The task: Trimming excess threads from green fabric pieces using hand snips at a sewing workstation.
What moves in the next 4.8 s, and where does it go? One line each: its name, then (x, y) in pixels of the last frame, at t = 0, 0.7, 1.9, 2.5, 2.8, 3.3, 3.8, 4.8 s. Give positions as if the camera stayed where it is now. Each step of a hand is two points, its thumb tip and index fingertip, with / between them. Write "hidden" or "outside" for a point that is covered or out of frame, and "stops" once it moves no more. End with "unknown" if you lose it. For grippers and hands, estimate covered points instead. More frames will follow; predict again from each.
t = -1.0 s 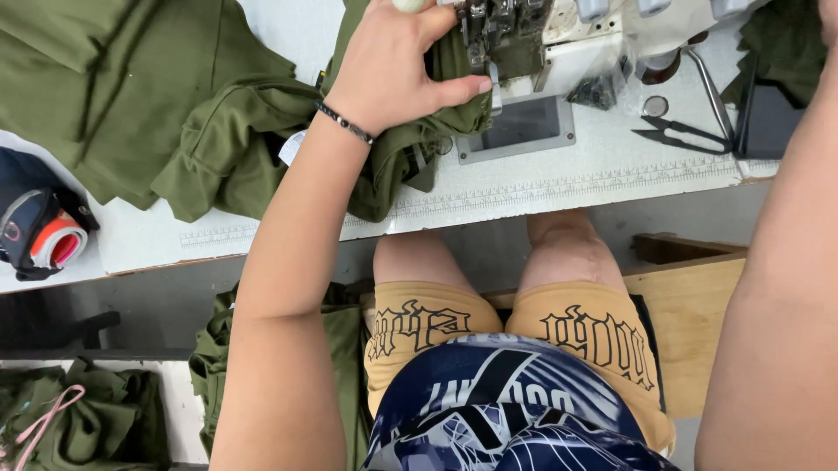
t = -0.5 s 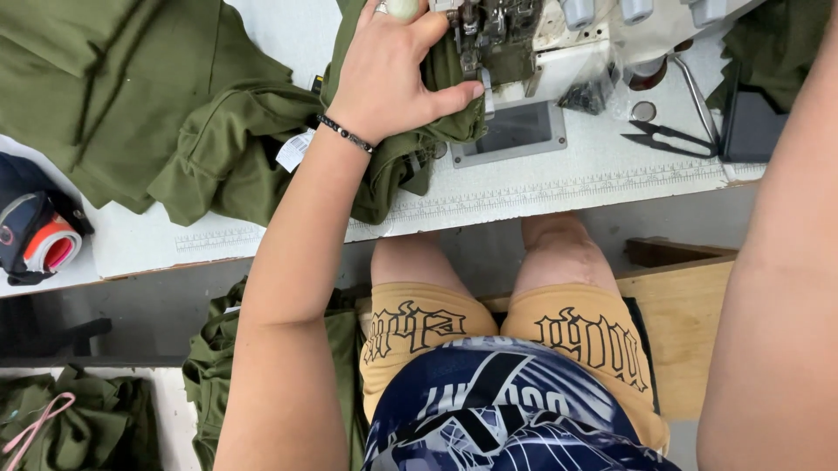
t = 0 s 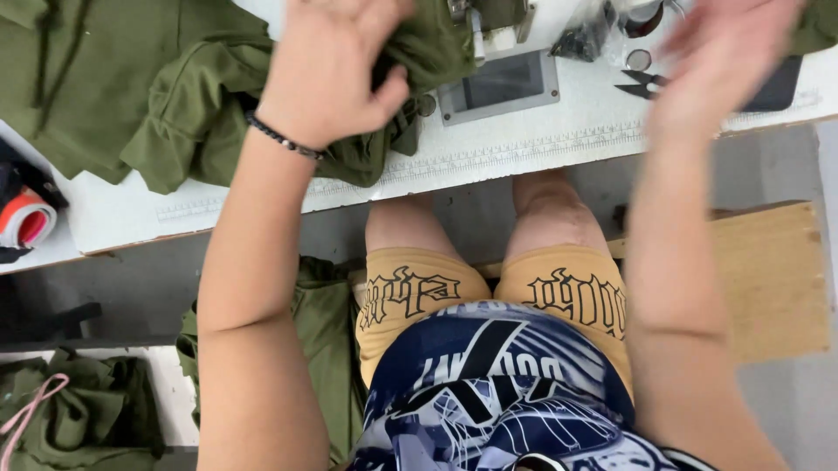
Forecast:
olive green garment with white label: (236, 85) (316, 114) (315, 107) (279, 95) (285, 92) stops
left hand: (395, 77)/(401, 20) (429, 141)/(426, 157) (449, 138)/(439, 127) (402, 47)/(401, 25) (399, 46)/(410, 28) (407, 67)/(421, 30) (435, 80)/(440, 60) (427, 53)/(429, 63)
right hand: (651, 49)/(626, 60) (464, 99)/(482, 90) (453, 103)/(454, 112) (447, 100)/(455, 112) (442, 106)/(454, 116) (444, 106)/(457, 116) (449, 98)/(449, 81) (452, 77)/(493, 58)

